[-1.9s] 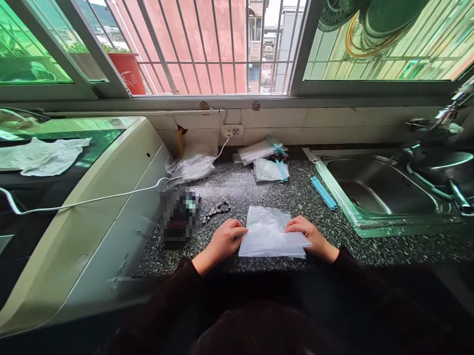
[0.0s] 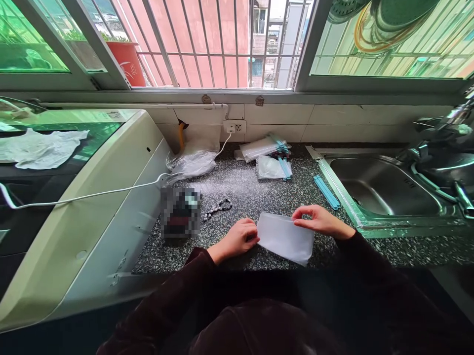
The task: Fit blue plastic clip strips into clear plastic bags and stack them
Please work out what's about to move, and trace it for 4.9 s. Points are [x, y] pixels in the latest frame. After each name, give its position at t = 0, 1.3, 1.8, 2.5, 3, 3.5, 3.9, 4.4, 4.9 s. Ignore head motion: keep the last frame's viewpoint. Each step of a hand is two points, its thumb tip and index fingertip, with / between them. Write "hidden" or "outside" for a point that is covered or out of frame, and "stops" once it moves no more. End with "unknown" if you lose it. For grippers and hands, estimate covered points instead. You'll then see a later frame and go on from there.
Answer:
folded clear plastic bag: [285, 238] [279, 234] [267, 225] [262, 243] [256, 216] [259, 224] [257, 220] [256, 218] [252, 218]
blue plastic clip strip: [324, 193] [324, 193] [324, 193] [324, 193] [324, 193] [324, 193] [324, 193] [321, 187] [309, 187]
left hand: [259, 237]/[253, 243] [262, 246]/[261, 236] [259, 209]/[258, 214] [264, 205]/[265, 209] [249, 193]/[243, 199] [255, 204]/[255, 204] [255, 207]/[253, 210] [253, 205]/[251, 209] [250, 204]/[249, 205]
right hand: [292, 221]/[292, 222] [296, 251]/[292, 254] [277, 220]/[277, 218] [263, 223]/[270, 228] [263, 208]/[272, 216] [270, 198]/[272, 203] [290, 192]/[290, 194] [326, 196]/[329, 198] [315, 195]/[316, 197]

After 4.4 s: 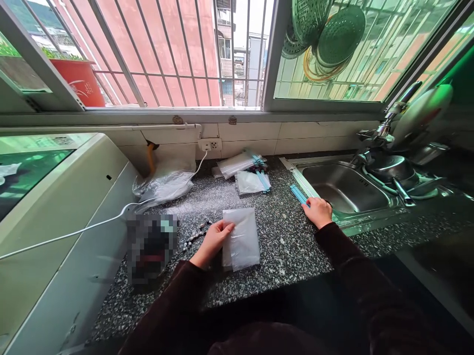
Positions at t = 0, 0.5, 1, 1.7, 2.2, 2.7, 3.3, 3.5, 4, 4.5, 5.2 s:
folded clear plastic bag: [241, 238] [238, 238] [232, 239] [230, 242] [233, 245] [233, 248] [237, 249] stops
blue plastic clip strip: [298, 195] [288, 197] [240, 210] [233, 218] stops
left hand: [237, 225]/[235, 228] [234, 223]/[233, 224] [230, 224]/[229, 221] [227, 218]/[227, 221] [230, 218]/[229, 224] [225, 214]/[233, 223] [226, 215]/[232, 226] stops
right hand: [303, 204]/[307, 205] [294, 204]/[296, 206] [251, 215]/[254, 215] [248, 221]/[249, 220] [243, 225]/[244, 218] [241, 225]/[242, 223] [243, 225]/[243, 224] [244, 224]/[244, 222] stops

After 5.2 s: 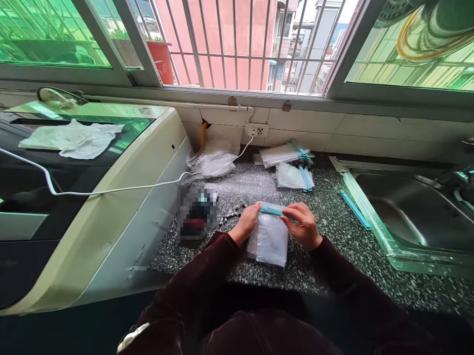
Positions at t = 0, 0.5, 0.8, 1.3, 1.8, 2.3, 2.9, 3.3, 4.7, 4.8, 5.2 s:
folded clear plastic bag: [269, 237] [268, 235] [268, 233] [267, 230] [265, 227] [264, 224] [262, 223] [262, 225] [269, 227] stops
blue plastic clip strip: [274, 211] [280, 210] [284, 210] [294, 210] [300, 206] [304, 202] [303, 200] [304, 199] [303, 205] [305, 207] [299, 211]
left hand: [263, 201]/[264, 212] [262, 200]/[265, 211] [260, 198]/[265, 209] [257, 196]/[261, 207] [253, 194]/[259, 203] [249, 192]/[255, 202] [247, 193]/[253, 200] [248, 192]/[254, 200] [268, 212]/[268, 208] [268, 212]/[268, 209] [268, 211]/[269, 211]
right hand: [282, 215]/[280, 212] [292, 211]/[291, 209] [297, 209]/[297, 207] [312, 206]/[312, 206] [321, 204]/[319, 200] [331, 200]/[326, 199] [333, 198]/[325, 198] [330, 199]/[324, 199] [298, 206]/[299, 204] [294, 209]/[294, 207] [292, 213]/[292, 212]

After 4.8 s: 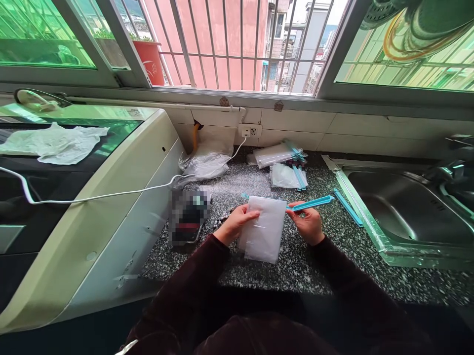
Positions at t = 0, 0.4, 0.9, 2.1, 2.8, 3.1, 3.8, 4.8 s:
folded clear plastic bag: [264, 229] [264, 230] [262, 229] [265, 233] [265, 238] [265, 238] [265, 239] [262, 242]
blue plastic clip strip: [298, 207] [293, 211] [291, 211] [286, 209] [269, 210] [268, 211] [265, 212] [269, 218]
left hand: [262, 213]/[262, 210] [261, 212]/[263, 212] [260, 209]/[260, 212] [265, 213]/[263, 215] [267, 216]/[265, 218] [268, 216]/[267, 217] [270, 217]/[271, 215] [266, 214]/[264, 222]
right hand: [287, 209]/[288, 207] [286, 213]/[286, 212] [283, 215]/[283, 211] [291, 215]/[288, 209] [282, 217]/[278, 212] [280, 217]/[276, 213] [278, 218]/[273, 214] [274, 225]/[276, 227]

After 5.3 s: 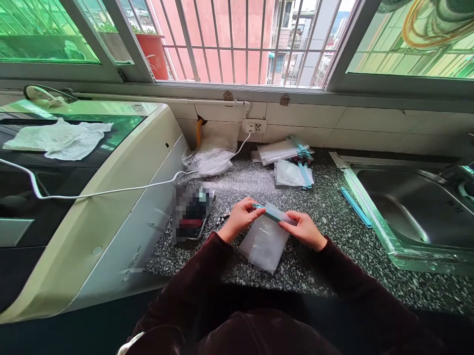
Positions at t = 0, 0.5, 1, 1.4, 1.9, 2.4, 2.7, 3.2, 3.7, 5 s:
folded clear plastic bag: [265, 241] [266, 240] [271, 229] [277, 221] [272, 238] [270, 218] [269, 218] [269, 225] [279, 194] [293, 174]
blue plastic clip strip: [274, 215] [275, 216] [281, 209] [284, 208] [277, 215] [268, 199] [268, 200] [269, 203] [284, 180] [305, 173]
left hand: [265, 209]/[259, 213] [267, 209]/[258, 215] [272, 218]/[264, 221] [269, 219]/[259, 228] [272, 217]/[266, 214] [259, 202]/[254, 206] [259, 201]/[254, 206] [261, 204]/[257, 205] [272, 194]/[269, 187] [282, 187]/[284, 179]
right hand: [279, 222]/[281, 224] [279, 221]/[280, 222] [286, 215]/[287, 217] [291, 213]/[292, 216] [284, 220]/[286, 221] [282, 216]/[288, 224] [286, 212]/[288, 208] [292, 208]/[290, 204] [300, 191]/[300, 188] [308, 183]/[311, 187]

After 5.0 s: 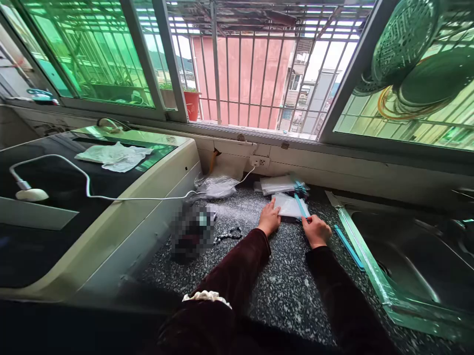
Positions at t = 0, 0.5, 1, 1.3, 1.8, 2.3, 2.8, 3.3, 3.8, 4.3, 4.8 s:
crinkled clear plastic bag: hidden hidden [226, 186] [226, 185] [235, 166] [286, 200] [294, 261] [294, 265] [293, 266] [289, 272] [282, 275]
left hand: [279, 217]/[281, 210] [237, 196]/[238, 195] [222, 193]/[223, 194] [222, 192]/[223, 194] [227, 193]/[228, 195] [250, 221]/[248, 222] [248, 264]/[250, 266] [260, 249]/[261, 246] [281, 238]/[285, 230] [259, 253]/[261, 238] [256, 249]/[255, 239]
right hand: [303, 216]/[307, 221] [271, 204]/[272, 207] [237, 175]/[238, 173] [237, 171]/[238, 171] [250, 156]/[246, 155] [311, 216]/[308, 211] [320, 310]/[314, 306] [324, 234]/[321, 234] [314, 230]/[313, 232] [335, 241]/[334, 243] [308, 244]/[316, 249]

